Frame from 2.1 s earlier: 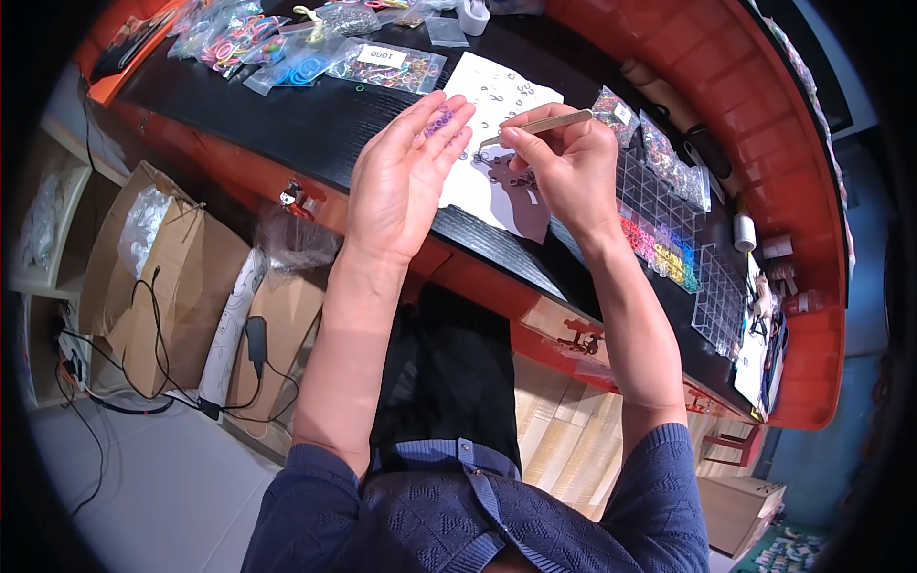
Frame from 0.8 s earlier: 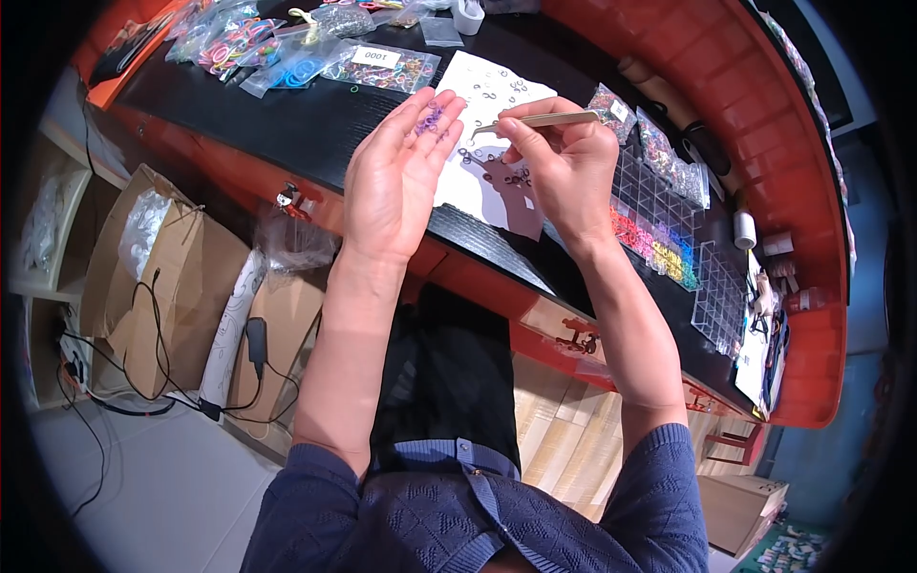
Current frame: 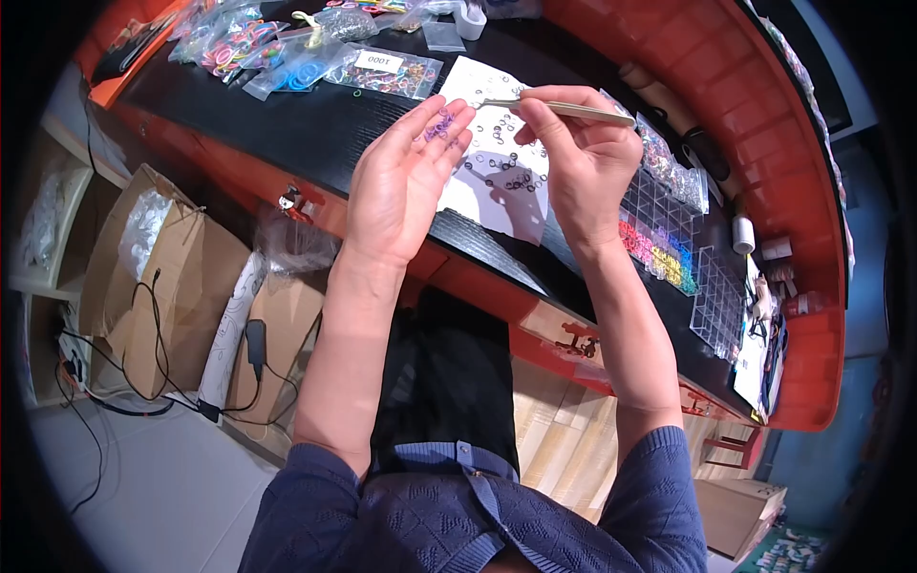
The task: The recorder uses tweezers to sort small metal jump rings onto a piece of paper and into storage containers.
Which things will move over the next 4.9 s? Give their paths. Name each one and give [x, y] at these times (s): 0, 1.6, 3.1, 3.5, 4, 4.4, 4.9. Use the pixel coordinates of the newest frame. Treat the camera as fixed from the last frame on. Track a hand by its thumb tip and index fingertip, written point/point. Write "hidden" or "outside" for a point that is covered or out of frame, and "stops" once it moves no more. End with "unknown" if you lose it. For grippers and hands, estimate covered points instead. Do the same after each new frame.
metal tweezers: [556, 107] [702, 332] [698, 338] [698, 331] [673, 155] [598, 109] [608, 109]
bunch of purple jump rings: [440, 127] [663, 192] hidden hidden hidden hidden hidden
left hand: [413, 109]/[443, 101] [684, 170]/[686, 184] [675, 205]/[689, 190] [701, 212]/[718, 202] [542, 60]/[553, 59] [506, 92]/[519, 91] [519, 98]/[530, 97]
right hand: [516, 111]/[515, 106] [700, 322]/[702, 315] [692, 327]/[696, 319] [692, 321]/[695, 312] [658, 155]/[653, 147] [578, 109]/[580, 105] [585, 108]/[586, 103]

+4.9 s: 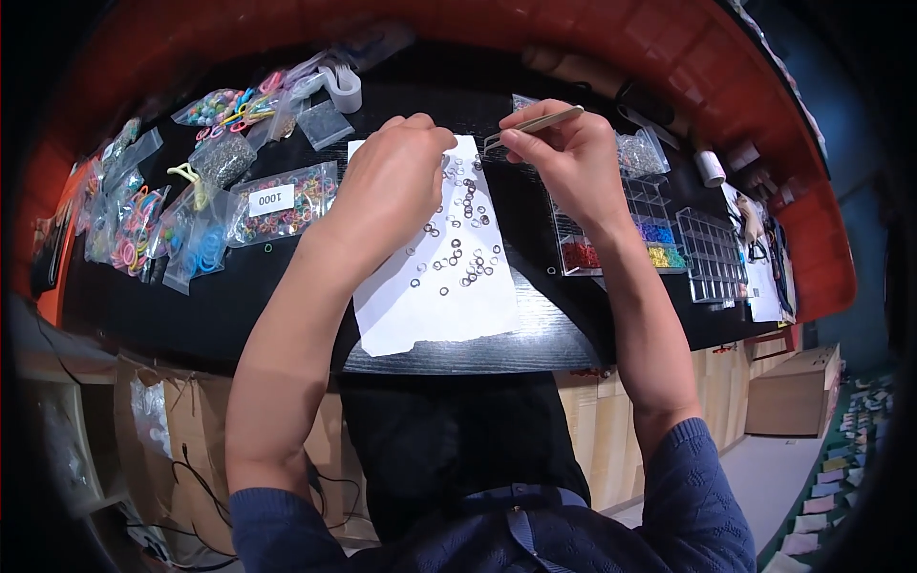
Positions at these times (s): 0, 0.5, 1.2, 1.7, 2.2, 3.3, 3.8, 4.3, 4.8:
metal tweezers: [533, 126] [526, 123] [526, 124] [558, 122] [521, 141] [539, 133] [528, 105] [536, 140] [544, 212]
white paper sheet: [433, 249] [434, 248] [423, 270] stops
left hand: [434, 159]/[444, 148] [428, 143]/[443, 136] [449, 129]/[453, 128] [436, 118]/[453, 133] [434, 117]/[447, 131] [426, 116]/[445, 126] [431, 113]/[452, 125] [434, 112]/[458, 122] [436, 111]/[458, 118]
right hand: [507, 137]/[507, 129] [506, 127]/[503, 129] [500, 136]/[499, 141] [531, 123]/[528, 122] [497, 150]/[495, 152] [557, 146]/[549, 142] [525, 130]/[528, 123] [536, 174]/[537, 159] [570, 226]/[565, 216]

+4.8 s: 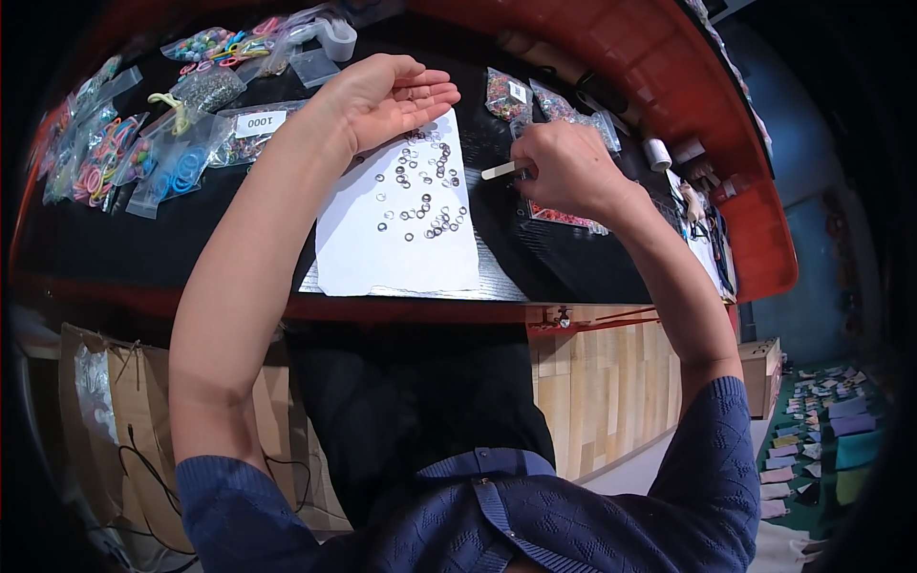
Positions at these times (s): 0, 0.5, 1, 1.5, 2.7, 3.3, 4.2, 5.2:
metal tweezers: [510, 168] [513, 156] [511, 67] [519, 166] [504, 180] [485, 78] [547, 224] [611, 139]
bunch of brown jump rings: hidden hidden hidden hidden hidden [428, 108] [412, 107] [409, 107]
left hand: [426, 66]/[440, 78] [437, 70]/[449, 83] [443, 77]/[457, 93] [437, 73]/[449, 87] [442, 69]/[452, 81] [446, 79]/[462, 94] [437, 81]/[447, 93] [437, 80]/[445, 95]
right hand: [534, 181]/[529, 172] [524, 160]/[528, 153] [495, 86]/[496, 80] [533, 178]/[540, 171] [514, 175]/[519, 169] [478, 91]/[475, 77] [543, 223]/[533, 211] [645, 82]/[565, 110]

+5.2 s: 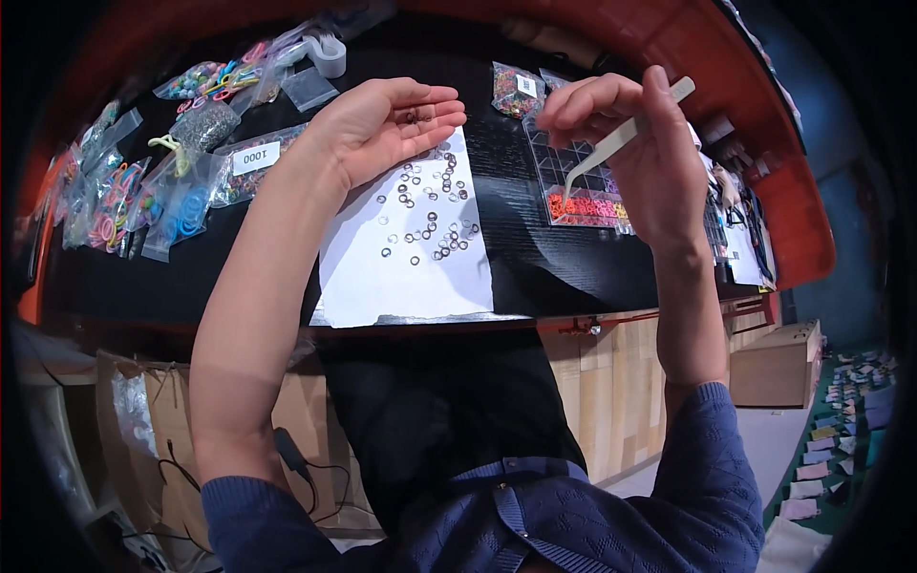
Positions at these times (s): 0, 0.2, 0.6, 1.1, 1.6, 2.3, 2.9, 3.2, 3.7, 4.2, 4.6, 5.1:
metal tweezers: [622, 136] [551, 137] [528, 157] [522, 157] [536, 122] [510, 136] [488, 146] [483, 145] [457, 168] [467, 84] [484, 159] [486, 120]
bunch of brown jump rings: [407, 117] [404, 117] [406, 119] [407, 118] [427, 129] [400, 119] [403, 118] [406, 116] [409, 116] [418, 111] [412, 115] [420, 118]
left hand: [431, 86]/[445, 99] [424, 86]/[442, 99] [421, 85]/[440, 97] [423, 86]/[442, 98] [443, 89]/[461, 112] [415, 85]/[429, 98] [423, 83]/[437, 94] [426, 82]/[441, 92] [429, 82]/[442, 93] [431, 80]/[447, 90] [424, 82]/[442, 92] [430, 82]/[451, 91]
right hand: [654, 64]/[566, 107] [555, 90]/[521, 151] [506, 175]/[490, 157] [493, 177]/[481, 166] [500, 130]/[491, 119] [472, 165]/[472, 154] [461, 174]/[463, 157] [458, 176]/[460, 157] [462, 168]/[456, 156] [449, 94]/[442, 84] [475, 175]/[473, 166] [466, 138]/[466, 124]

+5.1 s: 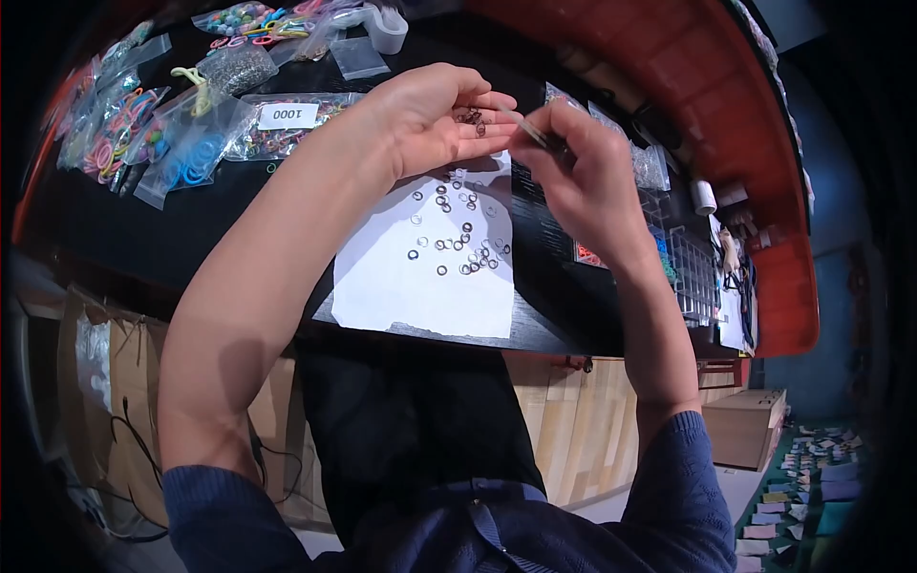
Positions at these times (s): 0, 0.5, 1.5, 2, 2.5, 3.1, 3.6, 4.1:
metal tweezers: [542, 140] [526, 170] [572, 120] [506, 180] [533, 144] [540, 143] [563, 143] [563, 207]
left hand: [494, 85]/[508, 101] [494, 90]/[508, 109] [504, 92]/[518, 108] [488, 81]/[498, 98] [495, 84]/[506, 98] [502, 95]/[511, 112] [504, 103]/[513, 125] [495, 96]/[498, 111]
right hand: [517, 152]/[521, 138] [500, 189]/[502, 167] [533, 121]/[529, 115] [489, 208]/[497, 201] [504, 158]/[498, 152] [506, 145]/[503, 151] [522, 129]/[513, 134] [534, 239]/[536, 228]

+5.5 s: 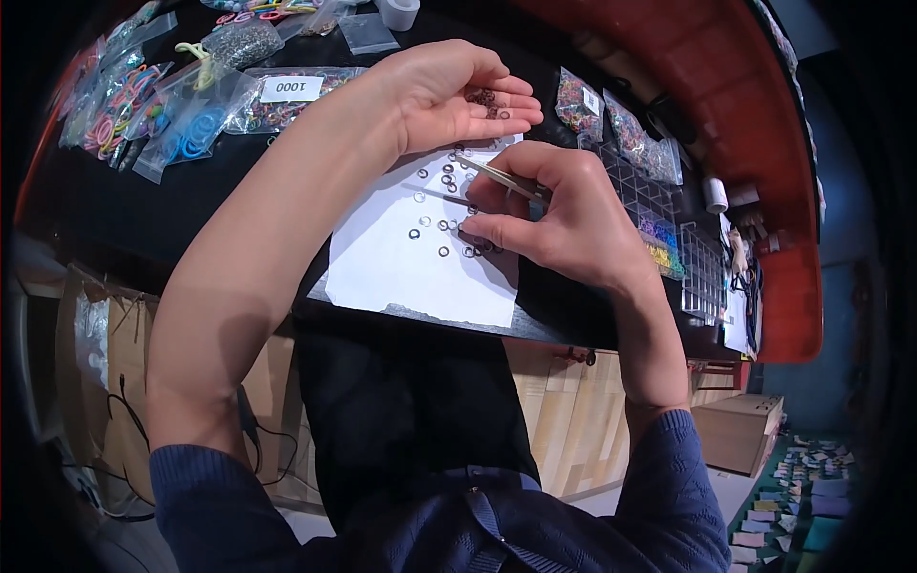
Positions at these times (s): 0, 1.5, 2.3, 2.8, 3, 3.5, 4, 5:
metal tweezers: [513, 185] [534, 182] [512, 218] [496, 230] [483, 243] [503, 208] [554, 145] [501, 202]
left hand: [508, 70]/[518, 89] [511, 75]/[520, 94] [514, 71]/[521, 90] [521, 66]/[528, 89] [523, 66]/[530, 90] [526, 65]/[530, 88] [527, 69]/[536, 92] [520, 70]/[528, 95]
right hand: [484, 221]/[495, 197] [504, 219]/[522, 193] [504, 246]/[505, 229] [484, 250]/[486, 231] [484, 250]/[487, 234] [488, 230]/[491, 213] [523, 160]/[524, 146] [479, 227]/[483, 210]

